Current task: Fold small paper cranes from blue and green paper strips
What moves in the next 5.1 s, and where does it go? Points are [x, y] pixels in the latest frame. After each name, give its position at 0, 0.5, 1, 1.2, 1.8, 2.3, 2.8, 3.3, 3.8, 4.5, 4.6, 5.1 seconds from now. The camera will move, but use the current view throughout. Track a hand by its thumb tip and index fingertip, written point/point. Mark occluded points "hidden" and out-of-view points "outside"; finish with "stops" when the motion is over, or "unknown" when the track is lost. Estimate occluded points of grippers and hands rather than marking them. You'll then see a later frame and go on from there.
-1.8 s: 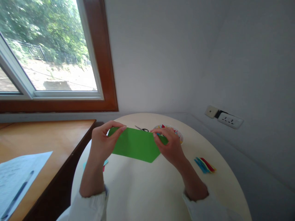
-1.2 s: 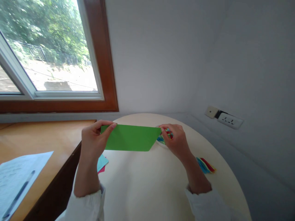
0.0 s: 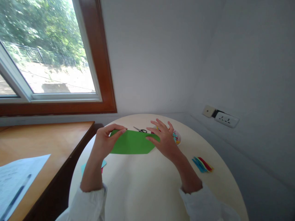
green paper sheet: [133, 142] [145, 146] [146, 148] [145, 150] [151, 148] [155, 146] [160, 141] [157, 142] [153, 145] stops
left hand: [125, 130]/[126, 130] [139, 134]/[144, 127] [140, 138]/[143, 140] [140, 138]/[142, 140] [135, 135]/[137, 139] [128, 133]/[129, 136] [116, 129]/[117, 129] [127, 129]/[126, 119] [133, 131]/[134, 131] [133, 132]/[135, 134] [134, 132]/[135, 134] [135, 133]/[137, 135]
right hand: [146, 136]/[146, 129] [149, 135]/[147, 138] [148, 136]/[147, 140] [149, 136]/[148, 140] [159, 132]/[158, 136] [165, 131]/[164, 133] [172, 127]/[172, 131] [168, 129]/[166, 132] [163, 132]/[160, 134] [161, 133]/[160, 136] stops

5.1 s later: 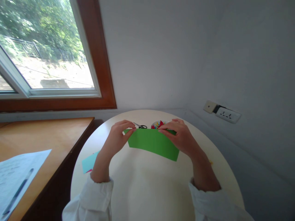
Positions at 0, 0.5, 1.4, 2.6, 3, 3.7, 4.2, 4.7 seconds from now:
green paper sheet: [153, 142] [152, 143] [151, 148] [141, 157] [141, 156] [140, 143] [143, 143] [144, 148]
left hand: [135, 128]/[137, 130] [135, 129]/[137, 131] [142, 133]/[147, 135] [144, 134]/[147, 138] [142, 132]/[143, 136] [138, 130]/[140, 134] [141, 132]/[144, 134] [143, 134]/[146, 137]
right hand: [160, 129]/[159, 132] [157, 130]/[156, 134] [152, 133]/[151, 136] [149, 134]/[148, 136] [157, 132]/[156, 135] [157, 127]/[154, 122] [151, 132]/[148, 134] [149, 133]/[147, 136]

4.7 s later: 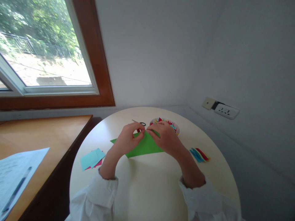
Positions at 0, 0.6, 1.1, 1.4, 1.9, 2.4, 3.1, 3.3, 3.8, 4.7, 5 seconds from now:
green paper sheet: [143, 145] [146, 146] [153, 142] [159, 138] [164, 135] [163, 135] [156, 135] [153, 137] [150, 139] [144, 146] [143, 145]
left hand: [142, 131]/[145, 134] [141, 131]/[143, 134] [138, 132]/[141, 135] [137, 131]/[139, 136] [134, 130]/[135, 134] [130, 129]/[131, 132] [141, 126]/[145, 119] [149, 130]/[152, 128] [144, 131]/[144, 134] [143, 130]/[144, 133] [140, 131]/[143, 133]
right hand: [148, 130]/[146, 133] [152, 126]/[147, 130] [164, 120]/[160, 122] [171, 118]/[166, 120] [181, 115]/[176, 117] [181, 115]/[176, 117] [166, 122]/[161, 124] [162, 123]/[156, 125] [159, 121]/[155, 118] [149, 127]/[147, 131] [155, 124]/[152, 127]

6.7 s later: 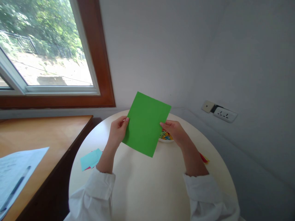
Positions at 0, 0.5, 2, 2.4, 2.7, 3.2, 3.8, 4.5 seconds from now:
green paper sheet: [146, 124] [147, 130] [141, 171] [143, 173] stops
left hand: [130, 118]/[133, 117] [139, 123]/[125, 112] [110, 138]/[110, 135] [139, 161]/[136, 149] [140, 163]/[137, 152] [138, 157]/[138, 151] [139, 157]/[139, 148] [139, 159]/[139, 150]
right hand: [158, 124]/[156, 125] [154, 125]/[154, 127] [155, 147]/[159, 154] [161, 151]/[168, 157] [164, 152]/[166, 154] [162, 146]/[164, 153] [163, 149]/[165, 154] unknown

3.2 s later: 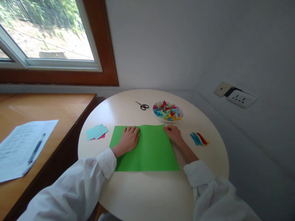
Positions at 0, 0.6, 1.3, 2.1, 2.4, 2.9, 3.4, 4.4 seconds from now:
left hand: [139, 134]/[140, 129] [139, 134]/[140, 126] [139, 136]/[140, 128] [139, 137]/[140, 129] [137, 137]/[138, 131] [139, 143]/[138, 132] unknown

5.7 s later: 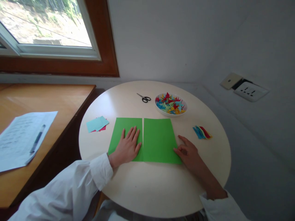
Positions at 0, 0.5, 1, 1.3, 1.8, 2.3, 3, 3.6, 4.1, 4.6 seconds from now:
green paper sheet: [150, 140] [166, 139] [167, 139] [167, 138] [166, 139] [166, 139] [159, 141] [156, 147] [153, 147] [151, 145]
green paper half sheet: hidden [128, 139] [127, 139] [129, 133] [129, 110] [129, 105] stops
right hand: [175, 148]/[179, 155] [179, 146]/[182, 153] [181, 146]/[183, 152] [181, 146]/[183, 152] [181, 147]/[182, 153] [180, 147]/[181, 153] [175, 151]/[173, 158] [179, 160]/[173, 154] [175, 154]/[174, 153] [167, 139]/[173, 144]

